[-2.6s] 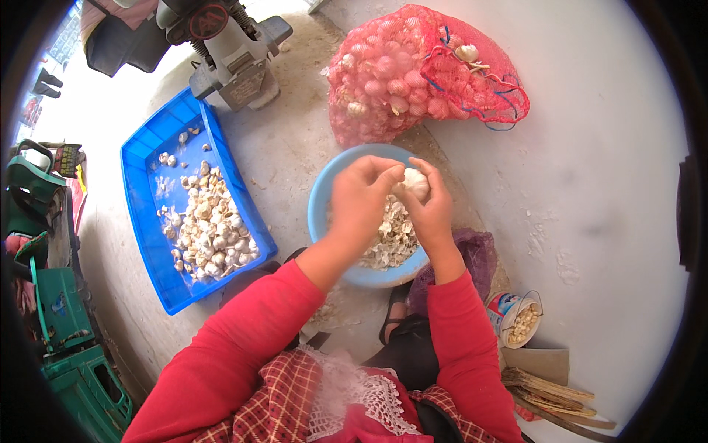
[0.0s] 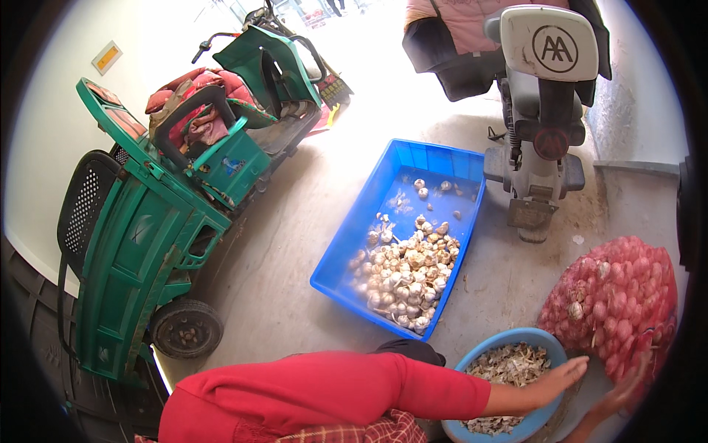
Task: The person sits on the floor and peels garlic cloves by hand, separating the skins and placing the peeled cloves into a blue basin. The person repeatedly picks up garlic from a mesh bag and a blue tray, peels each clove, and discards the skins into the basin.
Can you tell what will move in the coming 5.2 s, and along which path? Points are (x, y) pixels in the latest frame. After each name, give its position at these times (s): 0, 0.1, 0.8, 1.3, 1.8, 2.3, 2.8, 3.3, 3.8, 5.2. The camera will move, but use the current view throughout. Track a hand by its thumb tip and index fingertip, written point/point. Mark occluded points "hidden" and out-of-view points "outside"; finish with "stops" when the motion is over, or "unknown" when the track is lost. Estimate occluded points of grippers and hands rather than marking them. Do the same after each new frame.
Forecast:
left hand: (579, 375)/(585, 363) (573, 370)/(583, 363) (569, 415)/(566, 422) (553, 436)/(552, 438) outside outside outside outside outside outside/(554, 439)

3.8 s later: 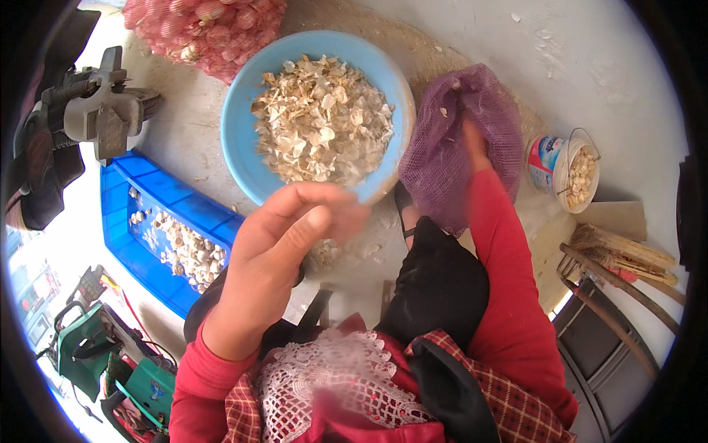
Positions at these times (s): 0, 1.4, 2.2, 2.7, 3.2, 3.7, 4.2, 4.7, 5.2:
garlic bulb with long dry stem: hidden (211, 163) (227, 158) (272, 154) (245, 170) (249, 159) (255, 136) (262, 160) (231, 155)
left hand: (320, 207)/(346, 196) (215, 201)/(218, 99) (241, 193)/(232, 113) (286, 203)/(254, 124) (264, 209)/(236, 137) (216, 174)/(231, 95) (218, 177)/(231, 104) (254, 197)/(247, 112) (190, 169)/(201, 112)
right hand: (462, 114)/(464, 110) (217, 154)/(195, 122) (254, 117)/(212, 124) (302, 95)/(270, 100) (252, 114)/(232, 133) (238, 118)/(220, 125) (292, 86)/(263, 86) (274, 94)/(257, 97) (244, 127)/(229, 112)

